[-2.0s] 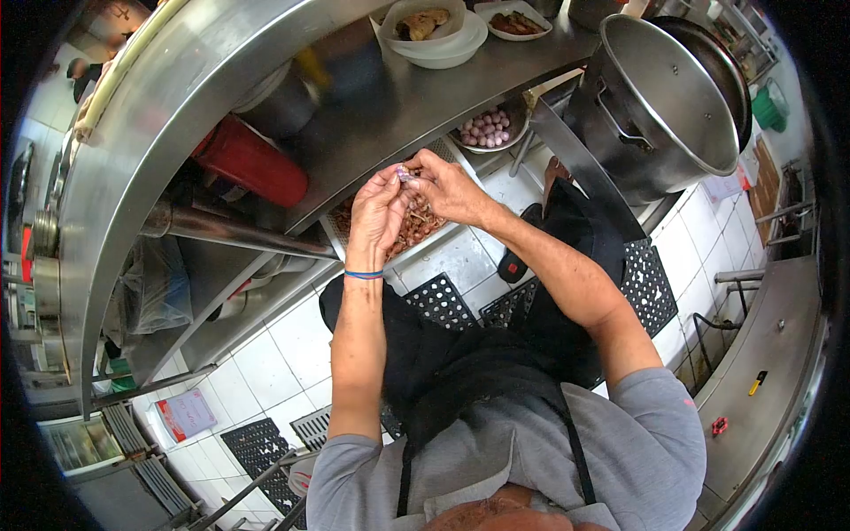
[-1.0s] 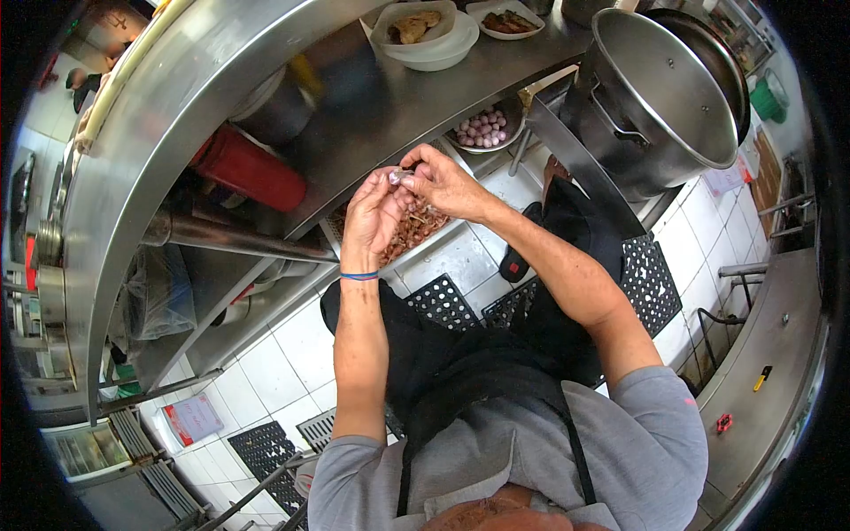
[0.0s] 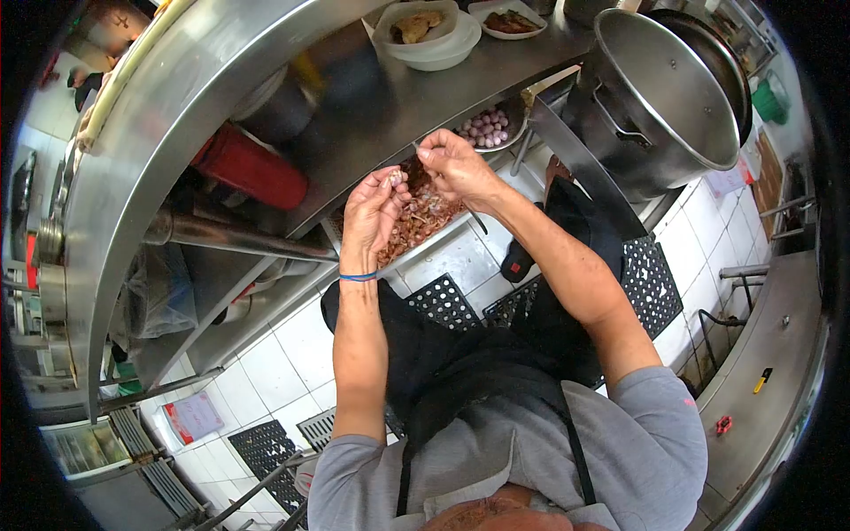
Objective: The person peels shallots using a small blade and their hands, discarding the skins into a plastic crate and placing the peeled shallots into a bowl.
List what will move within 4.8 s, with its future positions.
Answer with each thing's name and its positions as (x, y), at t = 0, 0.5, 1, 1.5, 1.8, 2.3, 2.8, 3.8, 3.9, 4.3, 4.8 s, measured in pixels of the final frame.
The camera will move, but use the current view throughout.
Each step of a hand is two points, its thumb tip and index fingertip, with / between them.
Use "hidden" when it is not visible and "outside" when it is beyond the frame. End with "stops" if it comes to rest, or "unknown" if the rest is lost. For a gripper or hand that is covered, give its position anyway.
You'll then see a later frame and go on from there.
small metal knife: (449, 186) (426, 194) (443, 184) (454, 187) (454, 193) (482, 253) (476, 235) (502, 130) (502, 131) stops
left hand: (388, 179)/(395, 171) (452, 215)/(452, 194) (463, 235)/(466, 221) (461, 218)/(464, 209) (461, 222)/(461, 225) (490, 266)/(488, 273) (480, 229)/(482, 226) (453, 203)/(449, 191) (445, 195)/(443, 188) (450, 201)/(443, 199) (445, 208)/(434, 201)
right hand: (421, 152)/(425, 153) (407, 195)/(411, 188) (424, 176)/(434, 170) (431, 169)/(437, 176) (434, 174)/(435, 181) (447, 177)/(447, 173) (448, 214)/(455, 193) (521, 143)/(516, 133) (522, 144)/(517, 133) (517, 147)/(512, 136) (513, 140)/(510, 132)

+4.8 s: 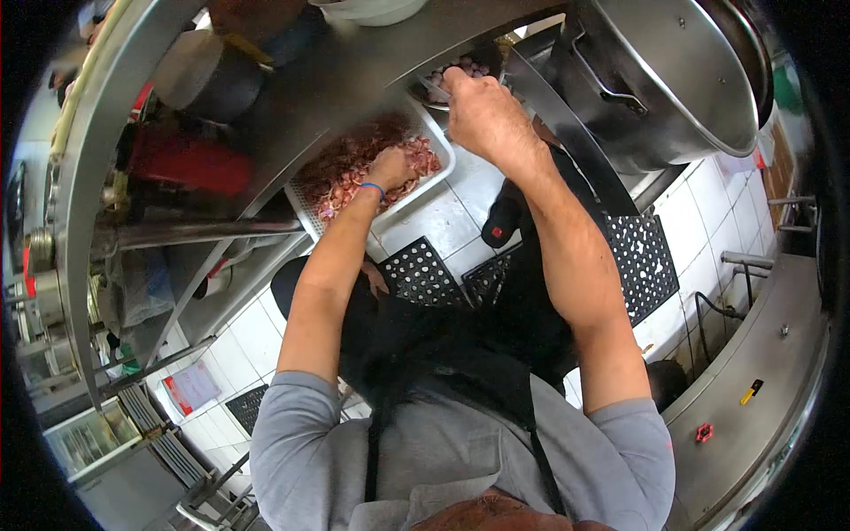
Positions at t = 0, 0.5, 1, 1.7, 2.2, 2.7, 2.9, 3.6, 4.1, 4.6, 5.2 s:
small metal knife: (445, 97) (460, 100) (478, 158) (465, 174) (431, 173) (430, 155) (427, 136) (402, 149) (418, 149) (421, 171) (414, 160)
small reddish purple shallot: hidden (341, 185) hidden hidden hidden hidden hidden (345, 134) (342, 142) (339, 146) (343, 149)
left hand: (411, 171)/(400, 164) (348, 195)/(349, 182) (332, 215)/(328, 203) (344, 202)/(340, 195) (362, 198)/(359, 188) (381, 190)/(375, 186) (363, 160)/(359, 143) (335, 149)/(344, 127) (330, 148)/(345, 136) (325, 145)/(345, 144) (327, 146)/(339, 144)
right hand: (461, 101)/(460, 90) (455, 88)/(458, 80) (457, 128)/(457, 133) (450, 150)/(452, 160) (401, 161)/(404, 160) (410, 143)/(412, 135) (409, 128)/(401, 109) (380, 117)/(373, 114) (407, 105)/(395, 104) (407, 132)/(401, 137) (394, 125)/(384, 119)

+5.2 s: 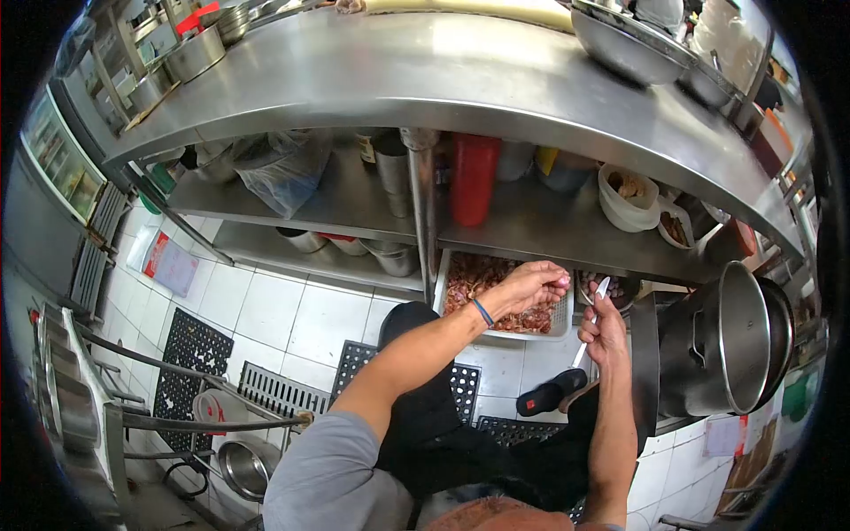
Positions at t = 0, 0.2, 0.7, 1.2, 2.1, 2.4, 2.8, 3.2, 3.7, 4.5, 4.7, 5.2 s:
small metal knife: (591, 321) (588, 320) (588, 317) (578, 312) (582, 300) (583, 303) (576, 318) (574, 291) (584, 290) (594, 288) (600, 302) (592, 311)
small reddish purple shallot: (564, 280) (563, 278) (562, 278) (573, 283) (571, 276) (574, 277) (564, 284) (556, 276) (553, 272) (550, 266) stops
left hand: (560, 270)/(564, 275) (559, 271)/(563, 274) (562, 280)/(565, 278) (567, 286)/(574, 277) (565, 275)/(572, 271) (566, 277)/(573, 274) (560, 278)/(564, 277) (551, 270)/(555, 269) unknown
right hand: (601, 294)/(594, 285) (608, 289)/(590, 287) (605, 292)/(586, 288) (587, 291)/(580, 290) (582, 298)/(585, 279) (580, 300)/(587, 278) (578, 297)/(578, 298) (578, 270)/(570, 279) (587, 275)/(585, 282) (594, 291)/(604, 267) (600, 302)/(611, 281) (594, 307)/(599, 292)

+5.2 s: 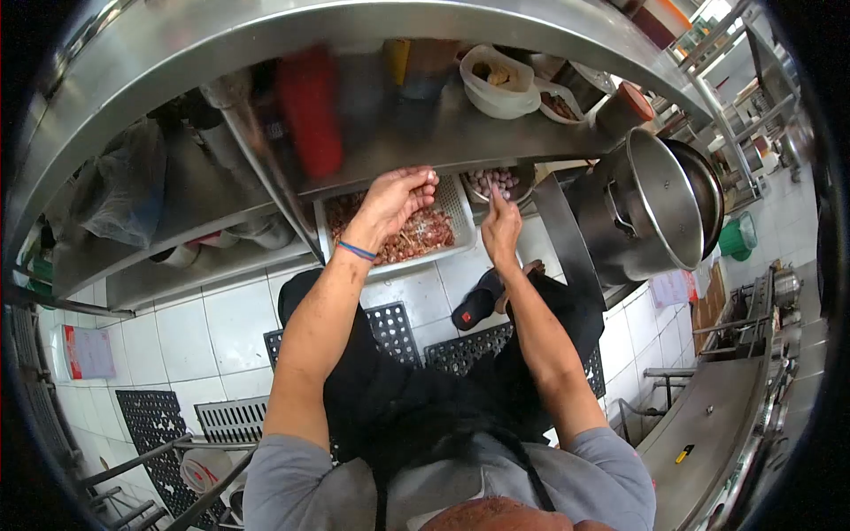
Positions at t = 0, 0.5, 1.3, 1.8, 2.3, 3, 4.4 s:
small metal knife: (494, 210) (499, 227) (479, 206) (494, 209) (497, 208) (496, 210) (509, 239)
small reddish purple shallot: (432, 177) (423, 193) (448, 179) (475, 189) (480, 190) (477, 192) (433, 187)
left hand: (425, 176)/(432, 176) (419, 189)/(424, 189) (440, 177)/(447, 170) (466, 189)/(475, 183) (469, 189)/(476, 181) (468, 192)/(473, 186) (439, 185)/(440, 184)
right hand: (495, 205)/(495, 188) (489, 202)/(490, 197) (471, 198)/(466, 184) (483, 202)/(485, 185) (485, 204)/(485, 191) (483, 203)/(479, 196) (497, 221)/(502, 226)

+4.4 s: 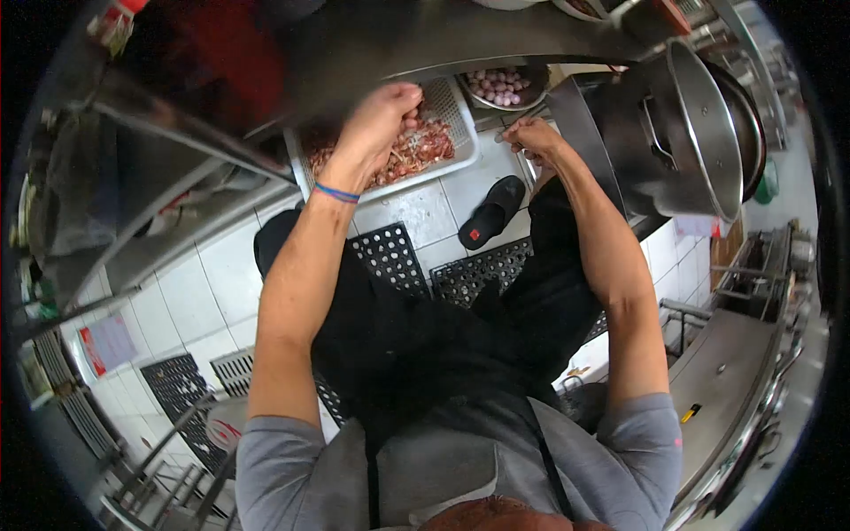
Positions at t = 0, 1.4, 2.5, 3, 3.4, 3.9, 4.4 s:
small metal knife: (519, 154) (481, 123) (462, 123) (467, 122) (475, 137) stops
small reddish purple shallot: (413, 97) (444, 102) (440, 97) (443, 97) (450, 96) stops
left hand: (420, 94)/(422, 93) (427, 96)/(439, 90) (428, 98)/(441, 92) (429, 93)/(441, 95) (443, 102)/(438, 95) (449, 114)/(447, 100) (448, 106)/(452, 94)
right hand: (504, 132)/(510, 138) (467, 108)/(460, 126) (448, 113)/(441, 101) (451, 111)/(443, 100) (461, 107)/(455, 104) (470, 106)/(465, 108) (471, 103)/(458, 104)

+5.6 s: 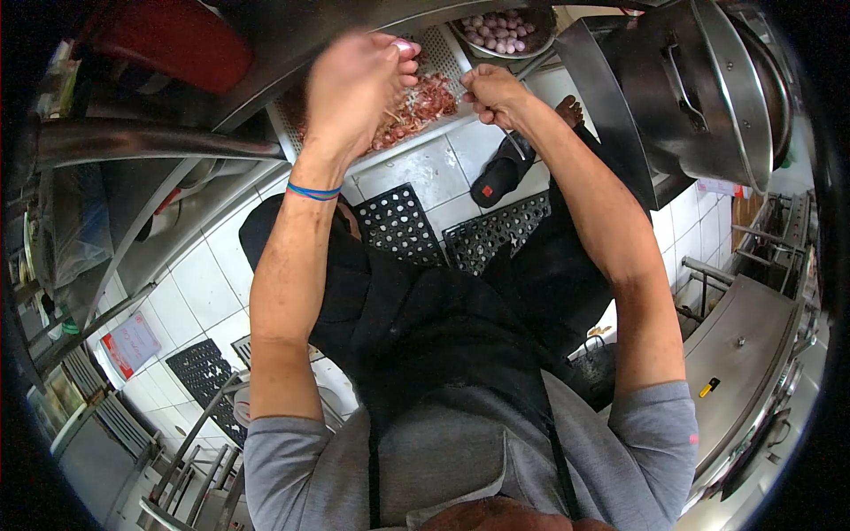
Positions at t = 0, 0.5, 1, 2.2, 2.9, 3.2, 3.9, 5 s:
small metal knife: (494, 115) (479, 74) (476, 86) (467, 80) (465, 84) (463, 81) (468, 97) (473, 97)
small reddish purple shallot: (402, 49) (414, 44) (433, 43) (425, 49) (429, 48) (430, 51) (430, 54) (428, 58)
left hand: (396, 49)/(400, 41) (403, 49)/(420, 35) (415, 48)/(433, 34) (413, 56)/(425, 42) (415, 49)/(435, 35) (415, 51)/(435, 37) (420, 54)/(436, 42) (426, 58)/(434, 44)
right hand: (460, 79)/(462, 83) (464, 68)/(464, 59) (460, 72)/(445, 40) (449, 70)/(434, 47) (444, 80)/(447, 38) (444, 77)/(444, 49) (452, 73)/(440, 59) (457, 70)/(441, 62)

